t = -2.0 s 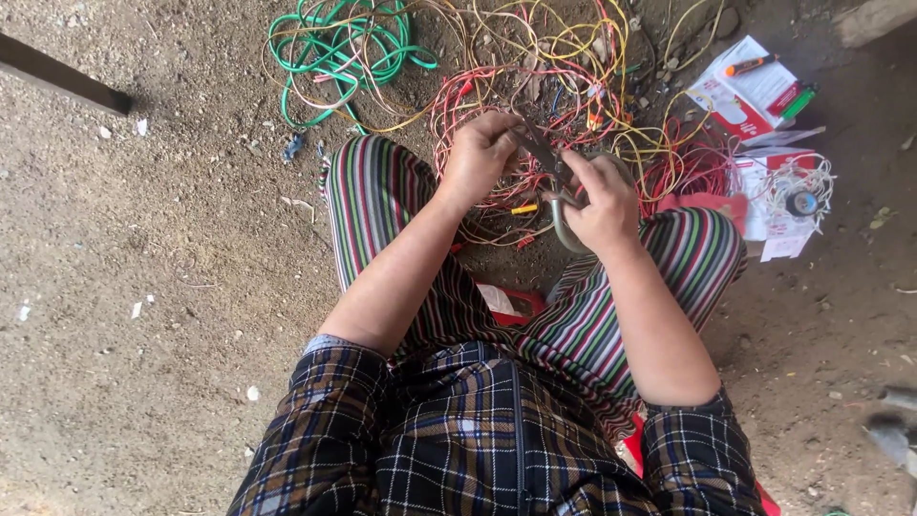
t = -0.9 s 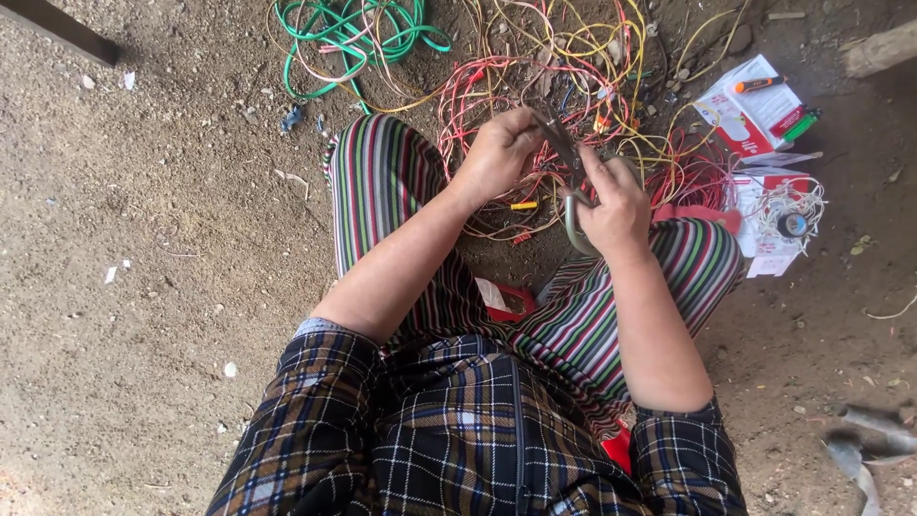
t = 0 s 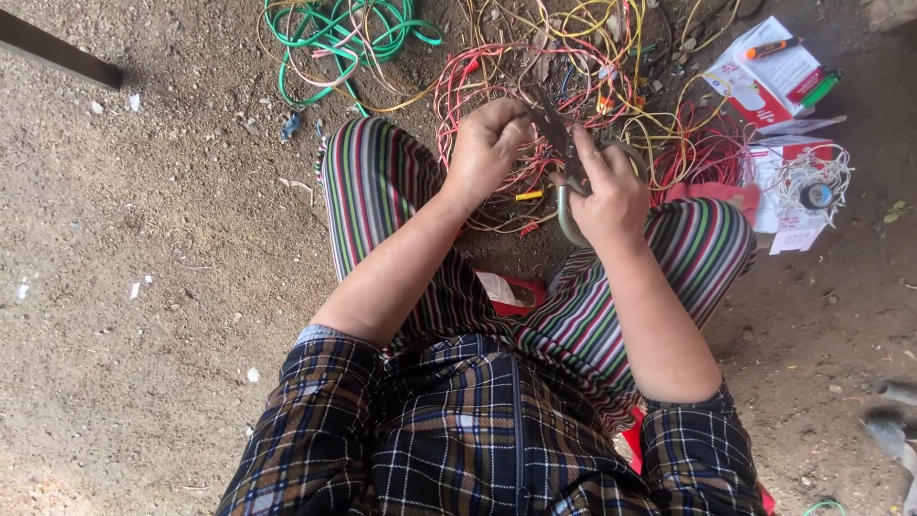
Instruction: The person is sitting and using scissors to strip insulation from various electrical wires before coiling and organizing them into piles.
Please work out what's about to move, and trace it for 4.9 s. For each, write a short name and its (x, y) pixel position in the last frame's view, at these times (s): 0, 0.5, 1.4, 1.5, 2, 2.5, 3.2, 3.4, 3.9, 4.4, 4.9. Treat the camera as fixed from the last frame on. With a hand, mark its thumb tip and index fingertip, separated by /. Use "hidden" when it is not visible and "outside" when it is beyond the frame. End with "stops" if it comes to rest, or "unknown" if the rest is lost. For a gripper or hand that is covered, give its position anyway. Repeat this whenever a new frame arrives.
large scissors with pale green handles: (573, 161) (582, 162) (623, 152) (611, 153) (567, 162) stops
left hand: (521, 123)/(533, 123) (545, 126)/(536, 136) (533, 112)/(556, 115) (533, 116)/(543, 125) (530, 114)/(536, 116) (528, 119)/(534, 128) (529, 118)/(532, 132) (532, 123)/(535, 140) (536, 127)/(539, 141) (529, 114)/(547, 121) (532, 117)/(536, 109)
right hand: (556, 177)/(575, 129) (562, 170)/(590, 131) (608, 166)/(595, 133) (592, 173)/(591, 129) (533, 212)/(579, 133) (548, 190)/(578, 134) (539, 208)/(571, 143) (532, 218)/(577, 136) (545, 189)/(574, 147) (552, 187)/(576, 151) (545, 204)/(580, 137)

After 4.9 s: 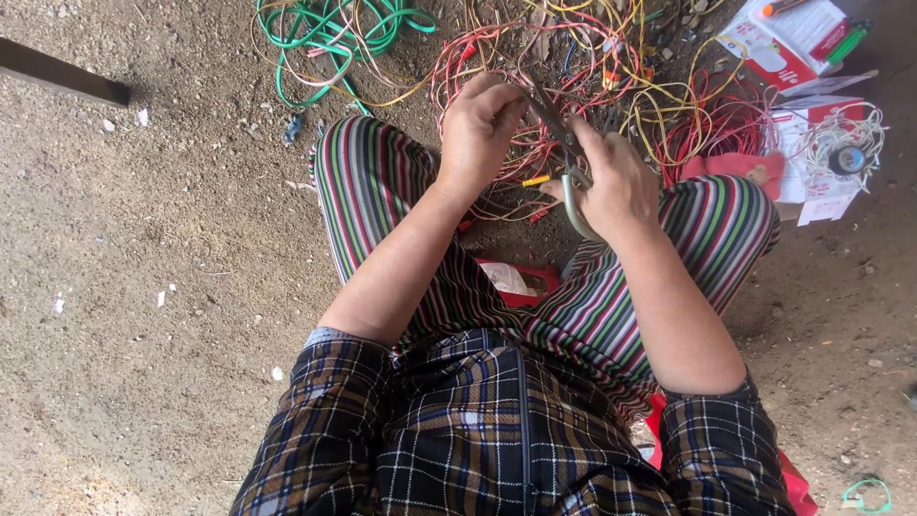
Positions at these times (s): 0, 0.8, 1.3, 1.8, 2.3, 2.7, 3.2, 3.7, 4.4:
large scissors with pale green handles: (569, 152) (591, 137) (548, 159) (567, 186) (552, 192) (544, 182) (579, 162) (592, 151) (569, 163)
yellow wire: (519, 115) (516, 139) (521, 136) (539, 134) (550, 134) (551, 143) (559, 141) (573, 133) (531, 164)
left hand: (522, 103)/(526, 94) (525, 99)/(541, 97) (489, 93)/(522, 75) (535, 144)/(529, 133) (519, 152)/(525, 133) (529, 147)/(528, 143) (504, 125)/(514, 122) (541, 134)/(545, 92) (537, 119)/(532, 140)
right hand: (545, 192)/(576, 120) (567, 149)/(574, 122) (525, 177)/(528, 153) (530, 177)/(552, 151) (525, 188)/(528, 168) (525, 189)/(524, 159) (553, 169)/(557, 154) (561, 156)/(563, 144) (539, 180)/(542, 160)

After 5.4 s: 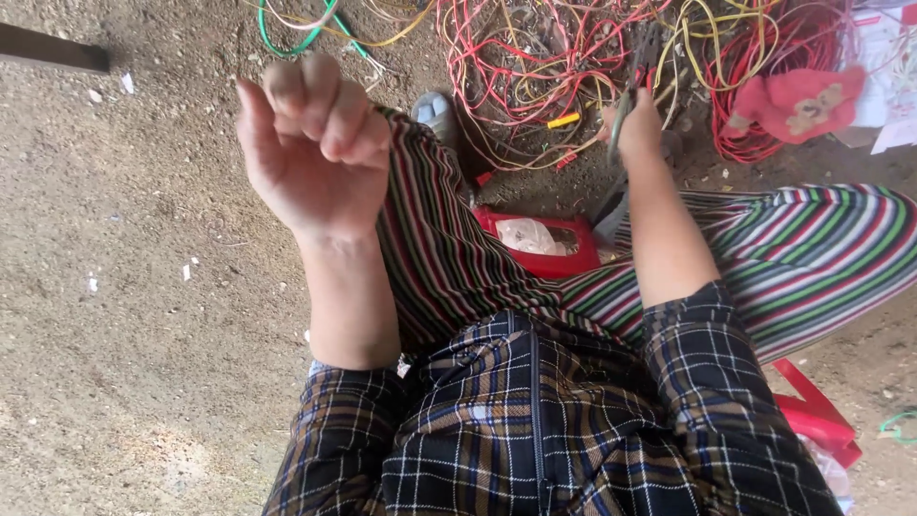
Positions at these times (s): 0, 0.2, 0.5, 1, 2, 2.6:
large scissors with pale green handles: (632, 92) (613, 76) (599, 53) (608, 44) (681, 482) (681, 482)
left hand: (246, 87)/(289, 129) (291, 102)/(319, 148) (292, 129)/(320, 161) (379, 202)/(416, 193) unknown
right hand: (605, 108)/(630, 91) (591, 108)/(603, 100) (585, 100)/(601, 75) (589, 85)/(596, 70) (829, 64)/(857, 30) (770, 99)/(784, 62)

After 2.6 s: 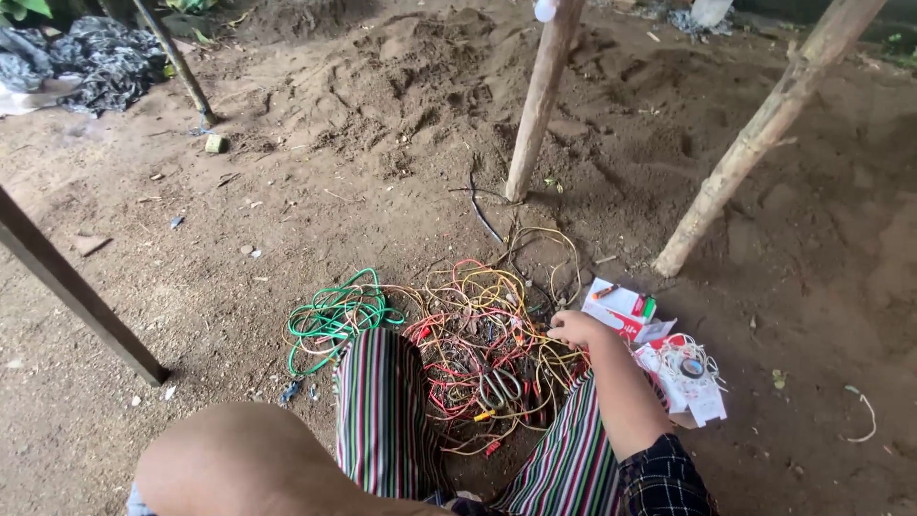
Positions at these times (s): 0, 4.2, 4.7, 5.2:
right hand: (549, 333)/(555, 325) (507, 331)/(508, 323) (545, 357)/(553, 357) (484, 374)/(488, 359)

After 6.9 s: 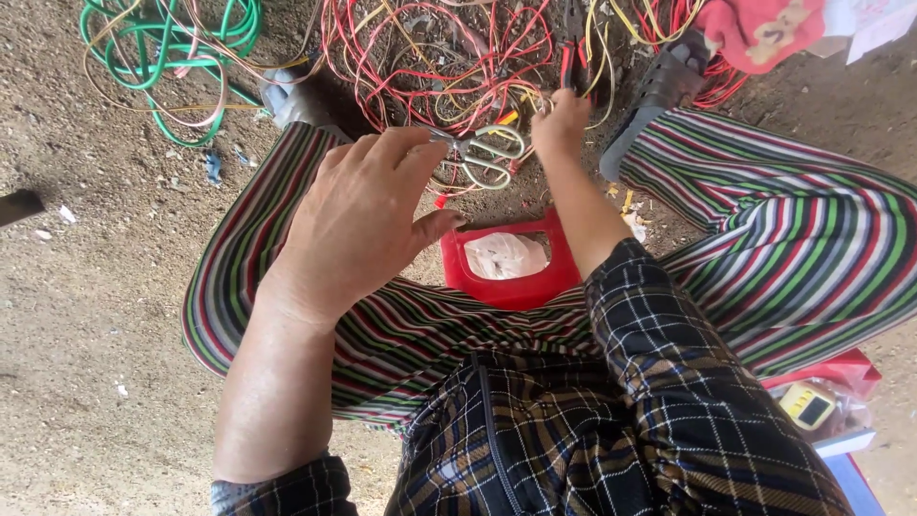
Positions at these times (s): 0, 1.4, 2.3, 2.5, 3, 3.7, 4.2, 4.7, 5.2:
large scissors with pale green handles: (467, 148) (467, 148) (467, 148) (467, 148) (467, 148) (467, 148) (463, 168) (497, 105) (568, 70)
left hand: (449, 216)/(443, 146) (447, 229)/(431, 154) (447, 213)/(430, 132) (449, 213)/(431, 133) (443, 214)/(425, 136) (447, 222)/(432, 149) (446, 219)/(431, 149) (434, 227)/(420, 167) (442, 221)/(424, 155)
right hand: (540, 115)/(548, 105) (524, 112)/(522, 113) (560, 103)/(577, 60) (520, 97)/(520, 92) (510, 125)/(499, 108) (509, 136)/(499, 124) (488, 165)/(494, 159) (531, 141)/(516, 118) (604, 90)/(604, 79)

